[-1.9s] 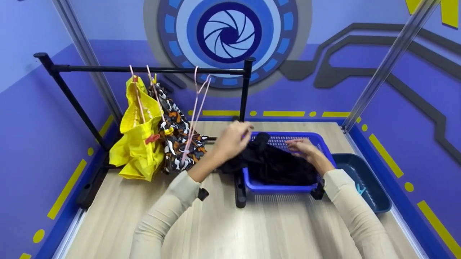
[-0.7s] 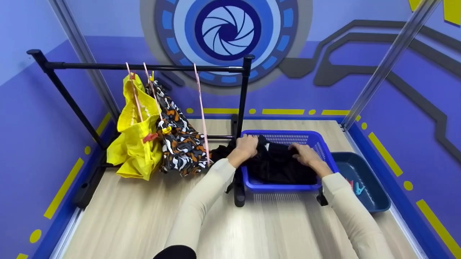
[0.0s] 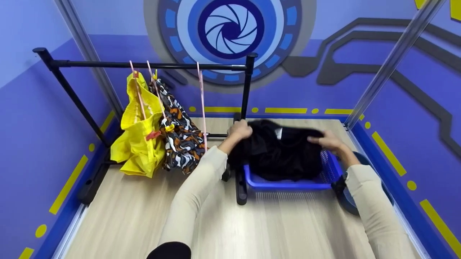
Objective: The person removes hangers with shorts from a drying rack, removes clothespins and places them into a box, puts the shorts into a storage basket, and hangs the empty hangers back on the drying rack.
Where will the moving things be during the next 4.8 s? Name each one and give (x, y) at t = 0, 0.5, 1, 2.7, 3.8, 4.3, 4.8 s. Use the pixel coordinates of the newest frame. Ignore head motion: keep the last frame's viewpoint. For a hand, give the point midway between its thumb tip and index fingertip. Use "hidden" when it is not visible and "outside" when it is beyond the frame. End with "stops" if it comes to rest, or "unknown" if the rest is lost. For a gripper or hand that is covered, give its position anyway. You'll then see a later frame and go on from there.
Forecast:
black shorts: (281, 151) (285, 138) (296, 118) (286, 149) (283, 158) stops
left hand: (251, 130) (262, 111) (283, 88) (259, 123) (264, 169) (263, 154) (208, 90)
right hand: (311, 141) (321, 115) (342, 89) (316, 131) (298, 171) (297, 172) (296, 160)

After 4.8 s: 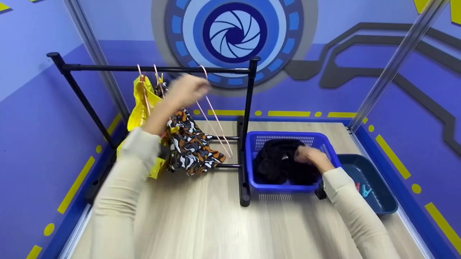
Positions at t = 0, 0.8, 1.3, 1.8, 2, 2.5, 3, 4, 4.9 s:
camouflage shorts: (189, 141) (189, 141) (189, 141) (183, 134) (183, 134) (183, 135) (184, 137) (196, 149) (233, 151)
pink wire hanger: (160, 86) (160, 86) (160, 86) (161, 92) (161, 93) (163, 95) (173, 96) (191, 93) (223, 98)
yellow clothespin: (174, 130) (174, 130) (174, 130) (174, 130) (174, 130) (181, 129) (190, 125) (210, 131) (268, 113)
yellow clothespin: (160, 78) (160, 78) (160, 78) (160, 78) (160, 78) (152, 81) (157, 79) (171, 79) (176, 102)
left hand: (213, 92) (145, 71) (145, 71) (145, 71) (145, 72) (145, 72) (145, 72) (145, 73) (179, 115)
right hand: (299, 162) (219, 136) (180, 142) (175, 144) (177, 144) (183, 141) (190, 139) (208, 150) (273, 130)

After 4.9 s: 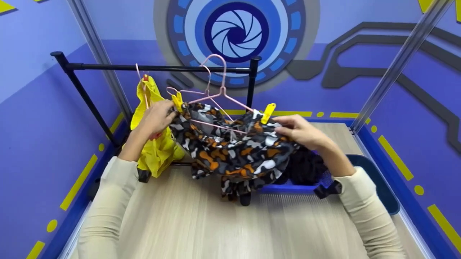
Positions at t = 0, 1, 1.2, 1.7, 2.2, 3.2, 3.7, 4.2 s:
camouflage shorts: (232, 150) (285, 124) (291, 119) (298, 116) (289, 138) (286, 151) stops
pink wire hanger: (223, 97) (311, 54) (325, 49) (335, 60) (308, 98) (288, 134) stops
yellow clothespin: (268, 113) (356, 58) (371, 53) (379, 58) (342, 100) (317, 142) stops
yellow clothespin: (177, 101) (251, 77) (261, 69) (269, 72) (257, 107) (247, 141) stops
left hand: (179, 114) (250, 92) (260, 81) (264, 79) (254, 115) (246, 153) stops
right hand: (273, 129) (363, 73) (374, 68) (380, 71) (348, 114) (323, 155) (318, 143) (320, 142)

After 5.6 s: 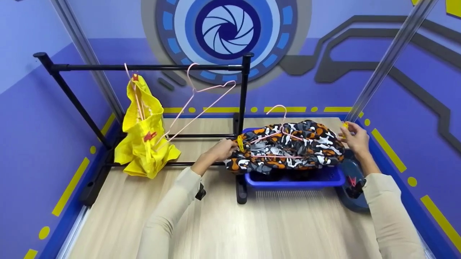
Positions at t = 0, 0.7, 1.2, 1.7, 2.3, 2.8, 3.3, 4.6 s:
yellow clothespin: (345, 126) (349, 171) (350, 175) stops
right hand: (343, 129) (355, 176) (356, 181) (321, 145) (255, 139) (245, 145) (244, 144) (246, 139)

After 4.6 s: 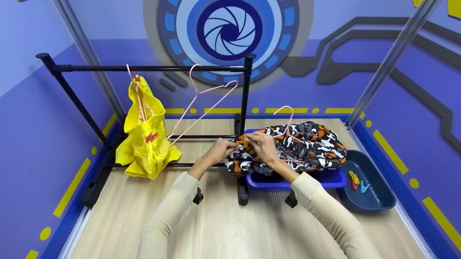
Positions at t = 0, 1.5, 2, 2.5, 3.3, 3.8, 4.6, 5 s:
pink wire hanger: (287, 135) (287, 135) (287, 135) (287, 135) (287, 135) (287, 135) (284, 134) (280, 123)
yellow clothespin: (246, 140) (335, 104) (344, 148) (346, 158) (350, 176) stops
left hand: (242, 150) (241, 151) (241, 151) (241, 151) (241, 151) (241, 150) (253, 150) (249, 142)
right hand: (248, 141) (337, 109) (347, 154) (351, 172) (354, 156) (315, 138) (319, 139) (329, 134)

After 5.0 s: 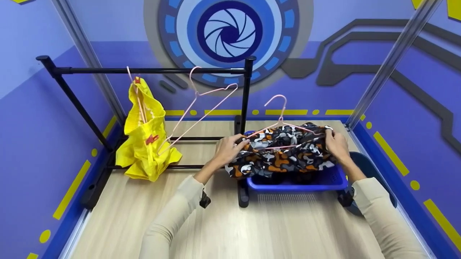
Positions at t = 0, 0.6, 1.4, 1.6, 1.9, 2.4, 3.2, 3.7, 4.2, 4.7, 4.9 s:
pink wire hanger: (280, 125) (272, 121) (278, 115) (278, 109) (278, 111) (278, 115) (296, 125) (314, 119) (328, 114) (323, 118) (318, 122)
left hand: (249, 144) (247, 140) (253, 138) (253, 135) (250, 138) (250, 141) (256, 142) (243, 133) (250, 132) (264, 158) (256, 157)
right hand: (329, 136) (333, 139) (322, 139) (314, 145) (303, 163) (323, 132) (319, 127) (341, 125) (357, 129) (347, 140) (340, 145)

